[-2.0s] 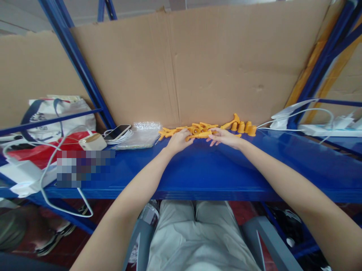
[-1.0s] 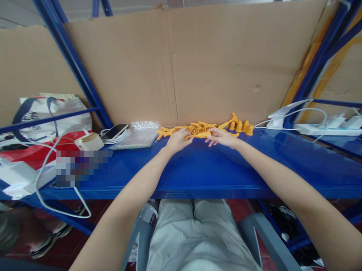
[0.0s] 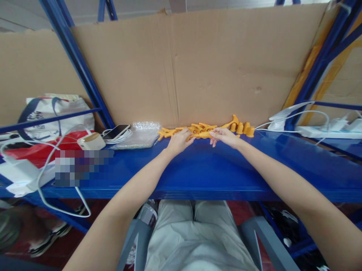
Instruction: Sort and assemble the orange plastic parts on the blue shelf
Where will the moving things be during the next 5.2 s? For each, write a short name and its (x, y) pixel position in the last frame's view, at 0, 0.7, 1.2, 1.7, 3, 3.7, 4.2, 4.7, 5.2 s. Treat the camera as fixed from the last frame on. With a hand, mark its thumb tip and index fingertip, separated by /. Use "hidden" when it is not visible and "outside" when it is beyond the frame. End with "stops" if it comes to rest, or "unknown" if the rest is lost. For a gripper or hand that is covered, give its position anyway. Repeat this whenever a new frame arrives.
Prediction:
orange T-handle screw: hidden hidden hidden hidden (169, 133) (177, 138) (180, 141) (184, 141) (184, 142)
left hand: (193, 138)/(191, 137) (194, 137)/(191, 136) (194, 136)/(192, 135) (194, 136)/(193, 134) (172, 134)/(175, 134) (175, 127)/(177, 129) (184, 136)/(182, 139) (185, 143)/(183, 144) (186, 143)/(184, 145)
right hand: (207, 133)/(208, 137) (207, 131)/(211, 138) (208, 131)/(211, 138) (207, 130)/(210, 137) (214, 133)/(215, 128) (218, 129)/(219, 119) (245, 130)/(245, 123) unknown

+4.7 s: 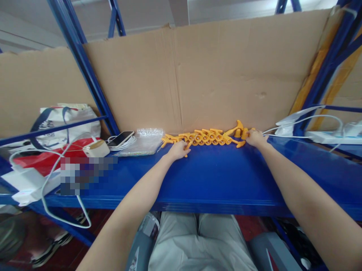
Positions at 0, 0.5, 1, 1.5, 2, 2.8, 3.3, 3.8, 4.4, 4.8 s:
orange plastic socket with curved handle: (251, 135) (247, 135) (247, 135) (242, 138) (241, 140) (246, 142) (245, 144) (244, 143) (240, 140) (221, 141)
left hand: (189, 150)/(187, 151) (190, 150)/(187, 151) (189, 149)/(187, 151) (189, 150)/(187, 152) (190, 150)/(187, 152) (190, 149)/(187, 152) (190, 149)/(187, 152) (189, 145)/(188, 148) (188, 144)/(190, 143) (191, 145)/(193, 145)

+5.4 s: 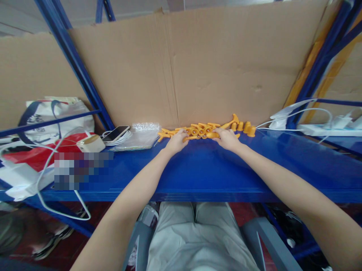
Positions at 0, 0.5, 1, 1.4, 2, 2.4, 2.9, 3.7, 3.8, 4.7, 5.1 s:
orange T-handle screw: (189, 138) (192, 138) (192, 138) (192, 138) (191, 139) (192, 138) (191, 137) (192, 137) (192, 137) (193, 137) (195, 131)
left hand: (187, 140)/(189, 139) (189, 140)/(192, 139) (190, 140)/(193, 140) (191, 139)/(192, 140) (191, 139)/(192, 139) (192, 139)/(193, 139) (192, 139)/(192, 139) (193, 138)/(192, 139) (193, 138)/(192, 139) (193, 138)/(192, 139) (185, 131)/(186, 126)
right hand: (213, 137)/(211, 132) (207, 139)/(203, 135) (204, 139)/(202, 132) (207, 137)/(206, 134) (206, 138)/(205, 131) (207, 130)/(210, 140) (207, 137)/(205, 130) (206, 133)/(205, 135) (206, 133)/(205, 136) (206, 136)/(206, 134) (211, 129)/(213, 125)

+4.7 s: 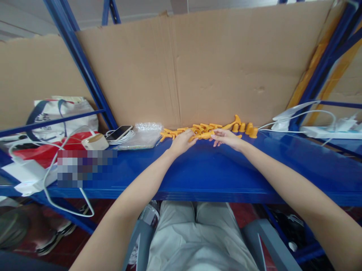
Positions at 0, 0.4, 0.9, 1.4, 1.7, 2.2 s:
orange T-handle screw: (195, 137) (197, 132) (214, 116) (201, 117) (190, 119) (191, 124)
orange plastic socket with curved handle: (211, 135) (214, 129) (230, 122) (213, 120) (200, 123) (198, 125)
left hand: (195, 138)/(194, 139) (187, 132)/(189, 126) (166, 143)/(168, 139) (171, 139)/(170, 140) stops
right hand: (208, 136)/(208, 135) (213, 130)/(215, 125) (222, 125)/(226, 117) (207, 123)/(206, 117) (197, 125)/(194, 121) (194, 127)/(192, 125)

